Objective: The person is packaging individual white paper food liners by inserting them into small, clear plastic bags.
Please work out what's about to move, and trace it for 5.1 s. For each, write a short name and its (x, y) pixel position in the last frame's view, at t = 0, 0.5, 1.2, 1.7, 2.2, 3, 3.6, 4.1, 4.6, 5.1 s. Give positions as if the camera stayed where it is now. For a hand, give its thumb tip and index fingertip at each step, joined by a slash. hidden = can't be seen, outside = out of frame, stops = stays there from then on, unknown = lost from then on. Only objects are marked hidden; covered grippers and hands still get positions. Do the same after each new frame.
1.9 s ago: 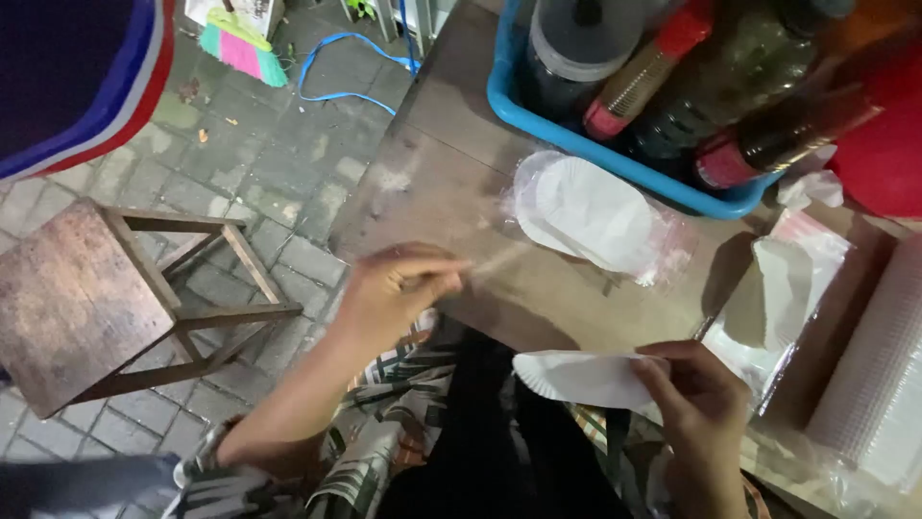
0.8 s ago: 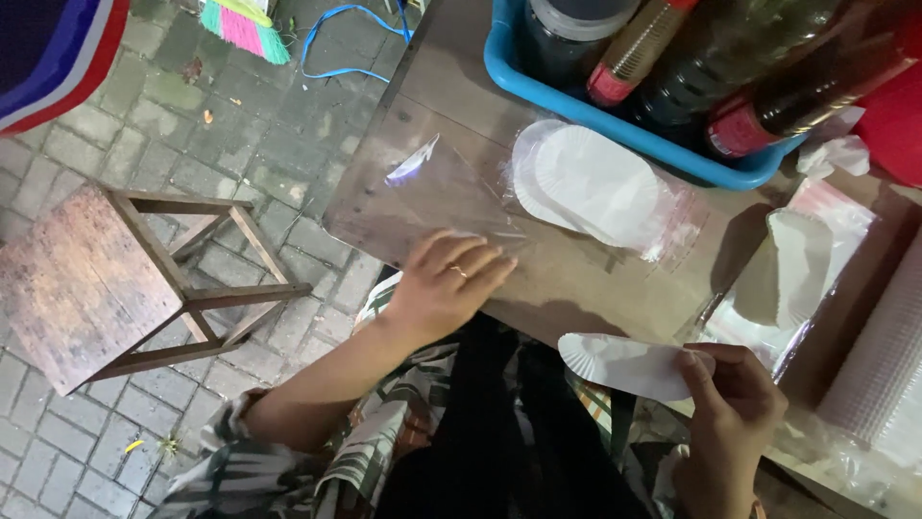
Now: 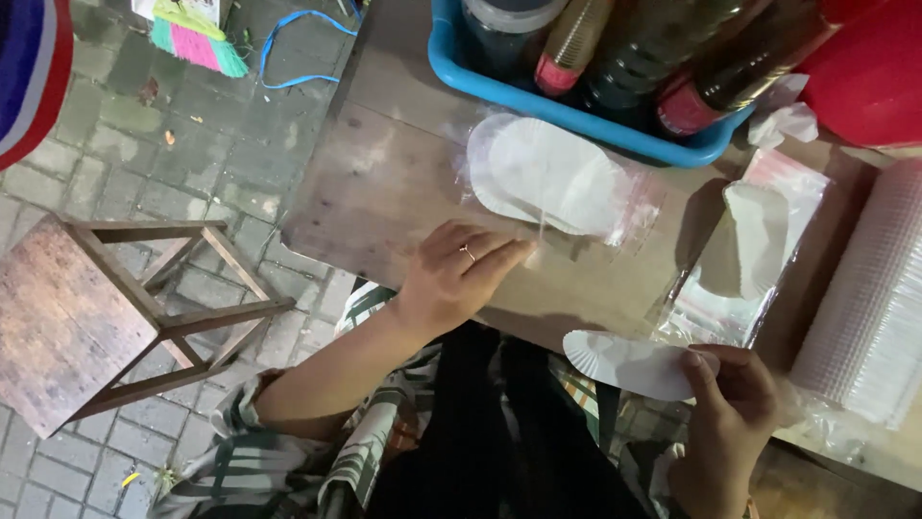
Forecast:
white oval paper liner: (638, 365) (628, 362) (613, 364) (606, 361) (607, 362) (606, 352) (583, 313) (576, 300) (559, 307) (549, 314)
small clear plastic bag: (483, 195) (417, 170) (432, 170) (421, 174) (417, 164) (439, 187) (459, 226) (449, 238) (436, 274) (437, 273)
left hand: (525, 249)/(524, 248) (461, 207)/(470, 214) (468, 230)/(460, 239) (473, 230)/(471, 229) (467, 226)/(469, 219) (492, 262)/(449, 259) (500, 273)/(495, 288) (516, 296)/(510, 308) (528, 317)/(527, 323) (514, 315)/(527, 325)
right hand: (686, 354)/(694, 354) (675, 352)/(682, 351) (660, 350)/(664, 351) (652, 346)/(659, 347) (652, 347)/(657, 347) (657, 345)/(666, 346) (637, 321)/(645, 327) (624, 305)/(637, 313) (607, 299)/(616, 306) (590, 306)/(601, 309)

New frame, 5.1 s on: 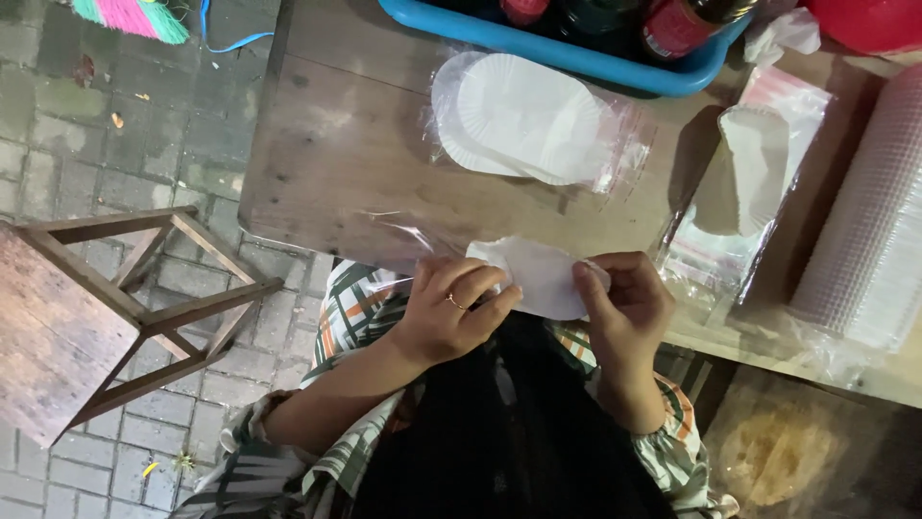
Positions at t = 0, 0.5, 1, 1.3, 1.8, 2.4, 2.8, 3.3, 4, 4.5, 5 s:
white oval paper liner: (536, 277) (537, 275) (517, 275) (528, 268) (535, 271) (541, 270) (540, 271) (535, 275) (539, 271) (523, 268) (526, 264)
small clear plastic bag: (411, 248) (398, 203) (364, 194) (335, 184) (337, 192) (321, 186) (329, 197) (341, 192) (366, 142) (398, 160) (414, 187)
left hand: (498, 284)/(512, 293) (497, 270)/(482, 277) (484, 263)/(480, 269) (452, 248)/(414, 201) (411, 234)/(403, 214) (400, 210)/(399, 204) (388, 230)/(399, 198) (391, 236)/(407, 218) (407, 214)/(434, 187) (444, 234)/(471, 215) (446, 247)/(488, 236)
right hand: (578, 264)/(590, 266) (571, 287)/(586, 263) (555, 288)/(567, 256) (563, 285)/(576, 254) (569, 285)/(580, 261) (570, 283)/(581, 263) (576, 283)/(587, 265) (572, 285)/(585, 267) (578, 286)/(595, 262) (562, 283)/(584, 255) (569, 282)/(596, 254)

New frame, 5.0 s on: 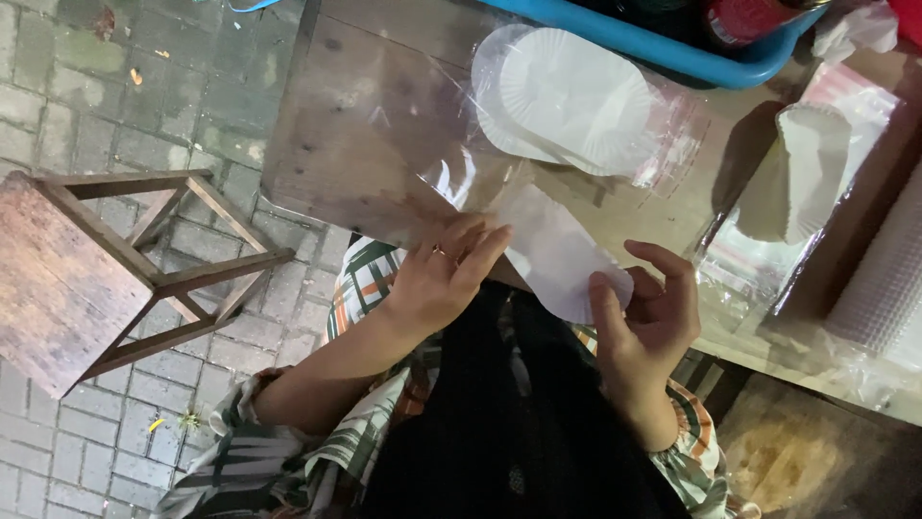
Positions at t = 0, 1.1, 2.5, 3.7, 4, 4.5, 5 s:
white oval paper liner: (556, 255) (514, 263) (464, 234) (462, 241) (479, 257) (491, 263) (494, 263)
small clear plastic bag: (447, 166) (420, 213) (451, 223) (462, 237) (481, 254) (495, 257) (501, 263)
left hand: (473, 232)/(522, 223) (509, 279)/(522, 297) (546, 299)/(563, 329) (478, 287)/(468, 285) (416, 189)/(428, 195) (451, 244)/(446, 177) (477, 250)/(475, 198)
right hand: (600, 278)/(632, 250) (552, 271)/(571, 220) (527, 253)/(567, 208) (531, 262)/(598, 178) (546, 269)/(616, 188) (558, 280)/(620, 200) (548, 274)/(613, 182)

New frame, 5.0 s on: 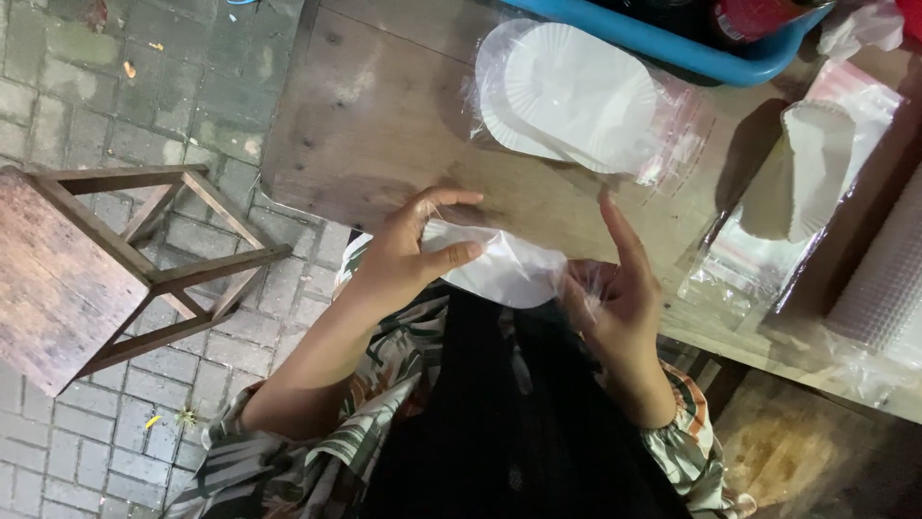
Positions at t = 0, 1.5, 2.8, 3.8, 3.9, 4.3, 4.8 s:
white oval paper liner: (497, 262) (527, 223) (522, 245) (513, 247) (510, 244) (565, 260) (552, 294)
small clear plastic bag: (504, 262) (532, 229) (529, 248) (530, 251) (531, 248) (570, 254) (564, 281)
left hand: (481, 249)/(478, 196) (521, 285)/(513, 223) (422, 186)/(450, 175) (451, 231)/(469, 195) (453, 225)/(468, 205) (525, 274)/(526, 252) (523, 297)/(521, 294)
right hand: (551, 274)/(618, 181) (586, 250)/(629, 207) (576, 279)/(645, 213) (636, 249)/(636, 244) (692, 249)/(690, 234) (606, 261)/(665, 215) (593, 269)/(630, 235)

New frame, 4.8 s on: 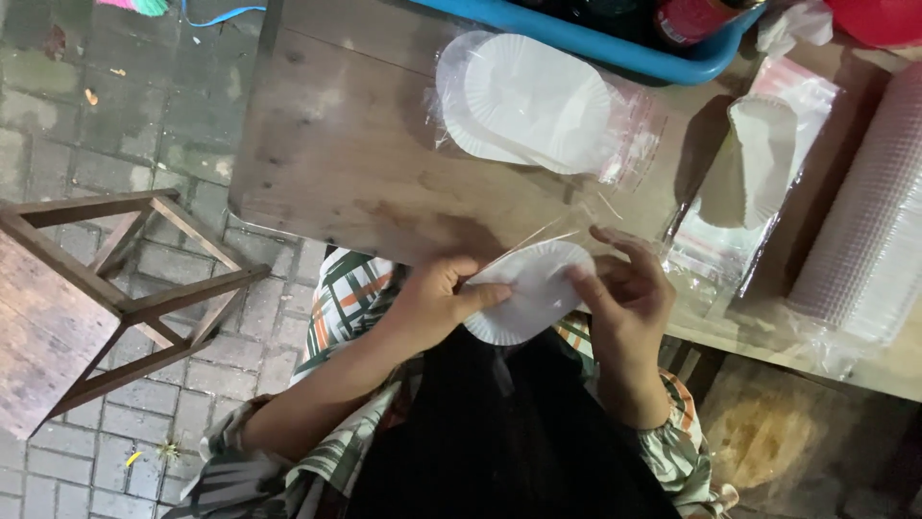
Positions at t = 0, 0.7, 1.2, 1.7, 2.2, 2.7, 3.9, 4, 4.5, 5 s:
white oval paper liner: (527, 291) (539, 93) (538, 92) (532, 105) stops
small clear plastic bag: (537, 278) (556, 101) (557, 103) (551, 112) stops
white oval paper liner: (749, 161) (749, 161) (749, 161) (749, 161) (749, 161) (755, 161) (470, 237) (442, 224) (424, 226) (434, 226)
left hand: (500, 297)/(499, 294) (483, 58)/outside (586, 164)/(607, 91) (583, 159)/(593, 99) (603, 280)/(622, 261) (581, 305)/(600, 295) (480, 198)/(490, 198) (442, 177)/(454, 177) (420, 176)/(438, 172) (433, 180)/(447, 172)
right hand: (565, 264)/(598, 229) (660, 250)/(739, 214) (682, 260)/(746, 236) (668, 261)/(718, 236) (785, 244)/(824, 237) (739, 203)/(748, 190) (598, 332)/(601, 326) (649, 315)/(654, 305) (651, 266)/(699, 228) (677, 289)/(686, 280)

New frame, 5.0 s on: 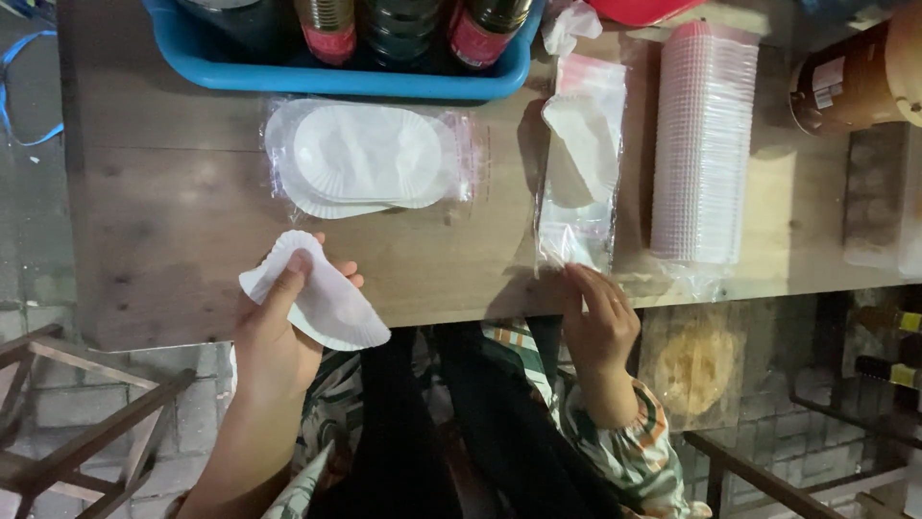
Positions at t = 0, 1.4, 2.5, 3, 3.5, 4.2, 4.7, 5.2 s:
white oval paper liner: (317, 294) (366, 314) hidden (520, 275) (518, 272) (516, 270) (525, 270) hidden
small clear plastic bag: (576, 231) (571, 246) (576, 242) (574, 245) (578, 236) (582, 229) (588, 239) (634, 272)
left hand: (297, 254)/(314, 240) (354, 272)/(352, 231) (537, 290)/(549, 269) (529, 284)/(539, 269) (518, 293)/(524, 289) (517, 299)/(560, 256) (527, 283)/(550, 263) (499, 291)/(547, 268)
right hand: (564, 274)/(566, 265) (568, 289)/(568, 274) (595, 279)/(587, 280) (581, 267)/(587, 280) (603, 251)/(605, 262) (619, 232)/(623, 232) (619, 260)/(622, 262) (684, 287)/(690, 290)

